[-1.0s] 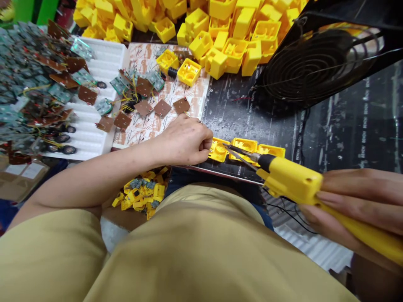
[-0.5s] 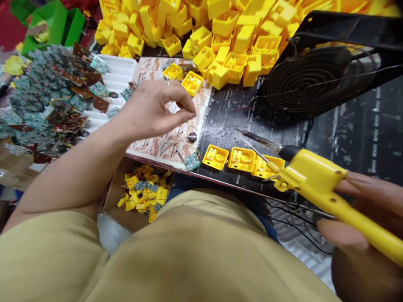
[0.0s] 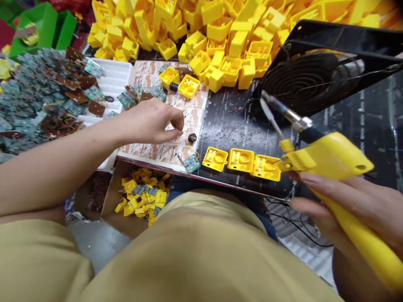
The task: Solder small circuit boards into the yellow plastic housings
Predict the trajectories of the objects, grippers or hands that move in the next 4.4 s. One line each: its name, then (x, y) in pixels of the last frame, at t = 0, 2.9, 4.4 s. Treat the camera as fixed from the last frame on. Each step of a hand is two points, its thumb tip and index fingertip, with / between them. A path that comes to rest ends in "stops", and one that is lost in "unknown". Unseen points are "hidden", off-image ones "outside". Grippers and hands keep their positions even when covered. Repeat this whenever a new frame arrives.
yellow soldering gun: (327, 158) (285, 190) (363, 168)
yellow plastic housing: (215, 159) hidden (211, 147)
yellow plastic housing: (241, 160) (226, 158) (229, 157)
left hand: (177, 130)/(177, 132) (215, 140)/(213, 142) (216, 141)/(212, 141)
right hand: (291, 195)/(306, 166) (287, 205)/(304, 192) (303, 203)/(332, 173)

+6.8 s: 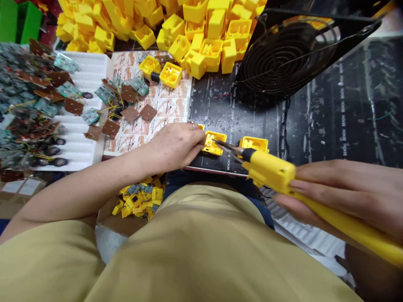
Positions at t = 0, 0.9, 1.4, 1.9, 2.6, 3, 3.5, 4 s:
yellow soldering gun: (271, 171) (259, 171) (284, 160) (380, 132) (289, 134) (261, 118) (262, 124) (230, 121)
yellow plastic housing: (254, 146) (254, 146) (254, 146) (254, 146) (251, 148) (231, 144) (230, 148) hidden
yellow plastic housing: (171, 75) (171, 75) (171, 75) (171, 75) (176, 68) (199, 135) (207, 142) (206, 141)
left hand: (202, 143)/(196, 147) (201, 144)/(197, 146) (201, 144)/(196, 147) (206, 157)/(215, 130) (182, 83)/(182, 65) (210, 146)/(197, 117) (192, 141)/(191, 114) (156, 105)/(157, 92)
right hand: (260, 204)/(264, 188) (267, 204)/(277, 183) (284, 186)/(313, 148) (302, 169)/(309, 155) (246, 162)/(256, 151) (233, 155)/(236, 142) (227, 162)/(230, 141) (209, 151)/(206, 140)

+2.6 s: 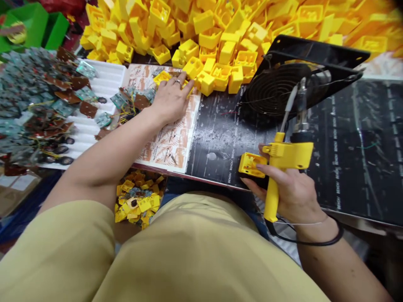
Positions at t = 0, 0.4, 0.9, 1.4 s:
yellow soldering gun: (288, 155) (264, 139) (265, 144) (235, 138)
yellow plastic housing: (253, 164) (235, 157) (231, 163) hidden
yellow plastic housing: (188, 85) (204, 146) (212, 155) (211, 153)
left hand: (192, 98)/(194, 82) (214, 158)/(203, 130) (198, 152)/(199, 127) (168, 116)/(169, 104)
right hand: (247, 176)/(258, 168) (235, 169)/(240, 157) (229, 175)/(235, 157) (213, 163)/(212, 153)

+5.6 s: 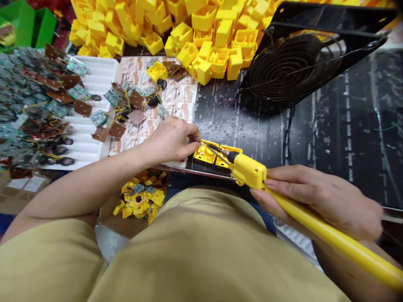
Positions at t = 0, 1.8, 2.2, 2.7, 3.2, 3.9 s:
yellow soldering gun: (249, 171) (303, 164) (318, 179) (295, 194) (280, 194) (292, 195)
left hand: (195, 143)/(196, 143) outside/(178, 5) (214, 151)/(209, 156) (214, 155)/(210, 160) stops
right hand: (258, 189)/(261, 192) (306, 178)/(345, 160) (308, 200)/(340, 181) (303, 216)/(309, 206) (290, 217)/(301, 217) (298, 215)/(315, 218)

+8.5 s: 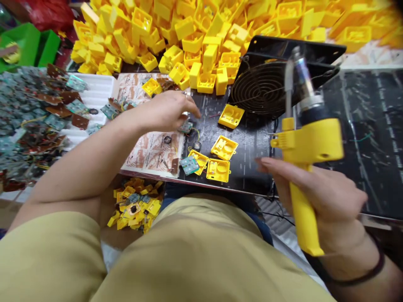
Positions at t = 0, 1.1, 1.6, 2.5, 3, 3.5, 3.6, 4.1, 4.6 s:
yellow soldering gun: (309, 141) hidden (274, 166) (251, 170) (260, 169) (269, 169) (272, 169) (276, 168) (259, 175)
small green circuit board with wires: (186, 128) hidden hidden hidden (183, 140) hidden hidden hidden hidden
left hand: (186, 121)/(201, 122) (189, 139)/(192, 140) (195, 140)/(196, 140) (196, 140)/(196, 140) (191, 134)/(192, 134) (189, 135)/(189, 137) (190, 135)/(190, 130) (195, 137)/(194, 138) (194, 145)/(192, 150)

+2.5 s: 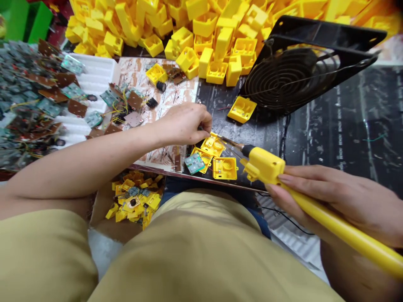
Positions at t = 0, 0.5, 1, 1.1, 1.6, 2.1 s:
yellow soldering gun: (264, 166) (274, 166) (285, 166) (288, 165) (293, 165) (274, 172)
left hand: (203, 133)/(202, 134) (200, 126)/(200, 127) (197, 128)/(196, 130) (198, 127)/(197, 123) (204, 130)/(202, 131) (201, 138)/(199, 144)

